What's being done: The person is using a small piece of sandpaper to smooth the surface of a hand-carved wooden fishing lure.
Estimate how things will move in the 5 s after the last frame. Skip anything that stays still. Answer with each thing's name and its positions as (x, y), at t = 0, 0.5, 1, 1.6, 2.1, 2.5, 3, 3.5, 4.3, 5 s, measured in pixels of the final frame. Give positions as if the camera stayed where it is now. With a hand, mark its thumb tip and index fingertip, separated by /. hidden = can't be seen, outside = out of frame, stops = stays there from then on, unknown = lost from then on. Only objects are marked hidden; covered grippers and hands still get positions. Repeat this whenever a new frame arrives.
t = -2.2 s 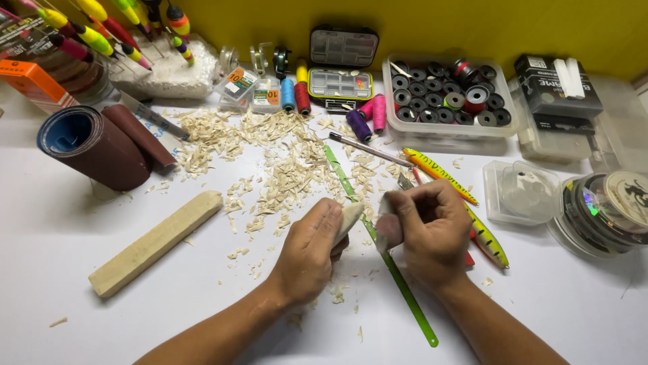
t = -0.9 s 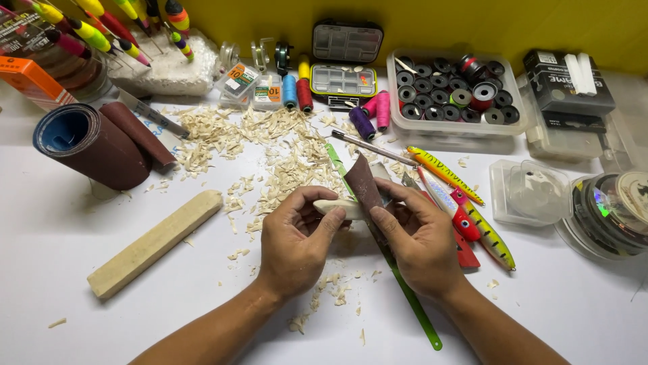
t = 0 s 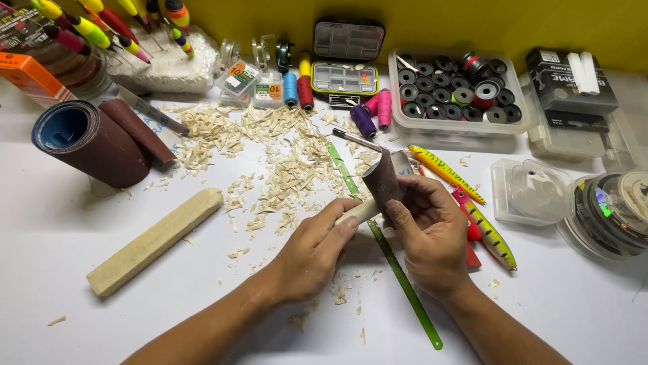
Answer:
carved wooden lure body: (363, 211) (353, 219) (354, 220) (355, 222) (353, 229) (363, 215) (357, 223) (354, 220) (362, 212) (357, 222)
small piece of brown sandpaper: (385, 182) (369, 189) (373, 188) (372, 186) (368, 191) (388, 170) (370, 186) (366, 185) (386, 168) (368, 187)
left hand: (353, 217)/(371, 215) (357, 226)/(357, 222) (359, 227)/(356, 226) (361, 229)/(354, 227) (362, 233)/(357, 231) (359, 231)/(357, 226) (362, 233)/(360, 222) (355, 221)/(360, 224) (358, 223)/(354, 221) (353, 219)/(356, 224)
right hand: (389, 204)/(396, 180) (374, 214)/(381, 213) (373, 218)/(382, 218) (375, 213)/(383, 215) (370, 225)/(380, 226) (389, 196)/(398, 198) (375, 215)/(384, 215) (371, 216)/(381, 215) (386, 196)/(394, 199) (368, 219)/(378, 221)

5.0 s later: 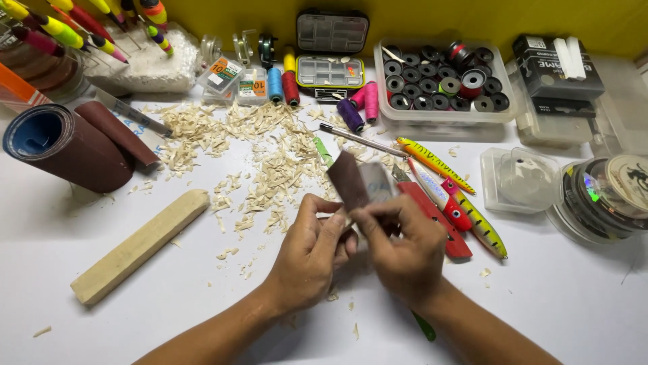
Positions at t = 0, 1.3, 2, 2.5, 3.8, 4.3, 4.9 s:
carved wooden lure body: (345, 218) (343, 216) (353, 206) (356, 206) (354, 210) (358, 208) (352, 212)
small piece of brown sandpaper: (355, 182) (355, 180) (373, 162) (385, 156) (377, 165) (384, 158) (373, 168)
right hand: (356, 215)/(366, 216) (358, 213)/(366, 215) (373, 190)/(382, 193) (383, 184)/(392, 189) (374, 199)/(384, 200) (383, 186)/(394, 190) (372, 201)/(383, 205)

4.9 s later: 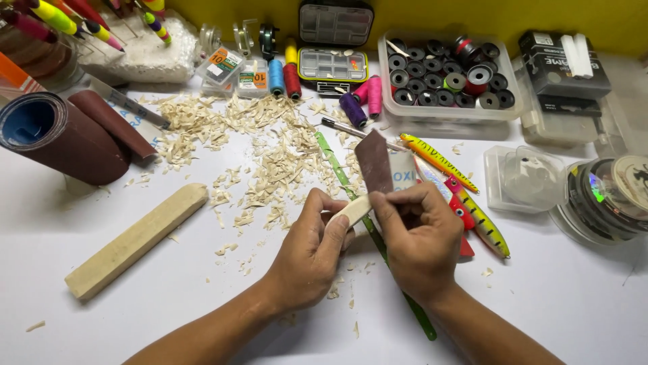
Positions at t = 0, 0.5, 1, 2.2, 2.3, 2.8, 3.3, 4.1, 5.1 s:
carved wooden lure body: (355, 209) (354, 210) (356, 211) (337, 201) (333, 201) (336, 212) (347, 220) (341, 223) (338, 209)
small piece of brown sandpaper: (380, 164) (376, 165) (379, 166) (346, 184) stops
left hand: (346, 217)/(347, 222) (346, 216)/(346, 220) (348, 217)/(348, 220) (312, 193)/(327, 207) (311, 193)/(323, 210) (317, 187)/(327, 214) (331, 190)/(321, 238) (328, 200)/(307, 240) (325, 190)/(308, 230)
right hand: (376, 198)/(386, 203) (372, 199)/(384, 203) (375, 198)/(384, 203) (389, 180)/(386, 187) (399, 178)/(390, 177) (348, 221)/(345, 216) (377, 207)/(363, 202) (344, 238)/(351, 216) (370, 207)/(374, 188)

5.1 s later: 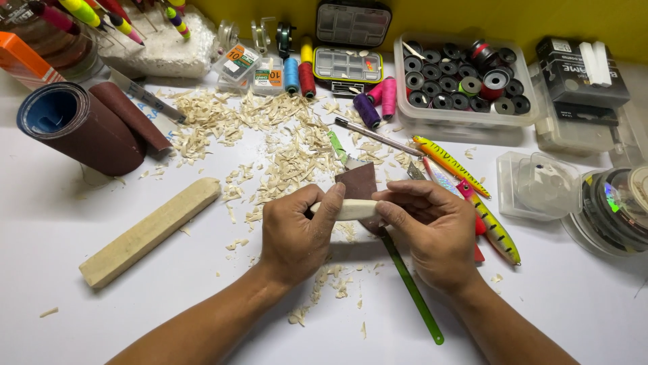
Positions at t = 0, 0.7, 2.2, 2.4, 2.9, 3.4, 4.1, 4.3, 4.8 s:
carved wooden lure body: (350, 209) (356, 199) (353, 212) (356, 207) (356, 201) (354, 198) (362, 208) (363, 210) (331, 176)
left hand: (339, 189)/(320, 228) (359, 198)/(344, 171) (339, 188)/(355, 195) (359, 206)/(359, 196) (347, 193)/(348, 193) (364, 210)/(346, 188) (371, 218)/(362, 194) (373, 222)/(364, 194) (321, 172)/(329, 188)
right hand: (382, 207)/(387, 189) (394, 193)/(404, 178) (362, 225)/(372, 206) (376, 218)/(390, 207) (379, 213)/(391, 201) (388, 202)/(381, 194) (403, 193)/(391, 213) (407, 191)/(393, 222) (371, 204)/(380, 199)

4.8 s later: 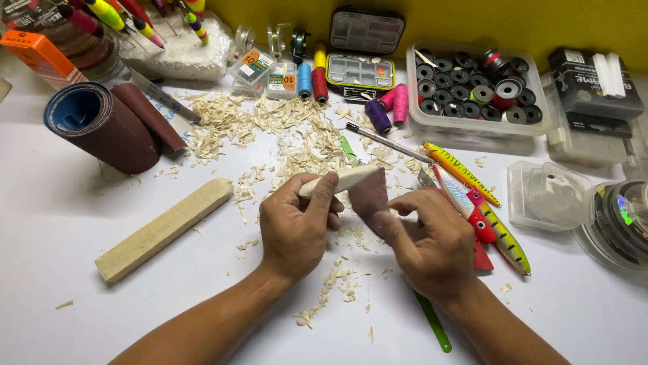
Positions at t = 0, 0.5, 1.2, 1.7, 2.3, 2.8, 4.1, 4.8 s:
carved wooden lure body: (343, 179) (345, 184) (378, 209) (382, 218) (376, 221) (379, 222) stops
small piece of brown sandpaper: (370, 199) (405, 165) (402, 177) (409, 182) (394, 190) (404, 189) (412, 181) (406, 181)
left hand: (334, 175)/(341, 191) (330, 178)/(341, 181) (371, 222)/(381, 205) (380, 233)/(377, 231) (381, 229)/(373, 231) (386, 230)/(378, 230) (383, 234)/(379, 232) (380, 228)/(376, 228)
right hand: (382, 208)/(391, 204) (411, 199)/(440, 159) (414, 194)/(413, 179) (404, 199)/(433, 190) (390, 215)/(414, 206) (397, 213)/(419, 202) (399, 207)/(418, 197) (399, 203)/(417, 191)

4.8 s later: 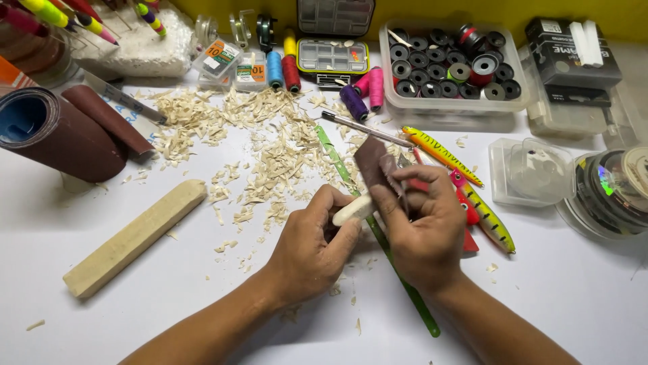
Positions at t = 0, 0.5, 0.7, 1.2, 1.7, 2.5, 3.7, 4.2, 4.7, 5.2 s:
carved wooden lure body: (357, 208) (360, 204) (358, 204) (363, 202) (352, 215) (353, 219) (369, 209) (361, 220) (372, 215) (369, 215)
small piece of brown sandpaper: (378, 169) (389, 162) (381, 163) (400, 161) (370, 176) (367, 181) (404, 160) (381, 177) (405, 161) (393, 165)
left hand: (357, 219)/(354, 219) (356, 220)/(350, 215) (356, 219)/(351, 213) (356, 222)/(349, 213) (356, 227)/(349, 221) (359, 231)/(349, 223) (361, 235)/(355, 212) (362, 238)/(359, 218) (367, 246)/(360, 225) (364, 244)/(356, 228)
right hand: (375, 192)/(393, 177) (385, 184)/(404, 177) (378, 189)/(396, 177) (396, 179)/(414, 173) (367, 208)/(382, 198) (367, 214)/(382, 204) (400, 183)/(412, 182) (380, 207)/(392, 202) (401, 186)/(414, 187) (392, 193)/(402, 190)

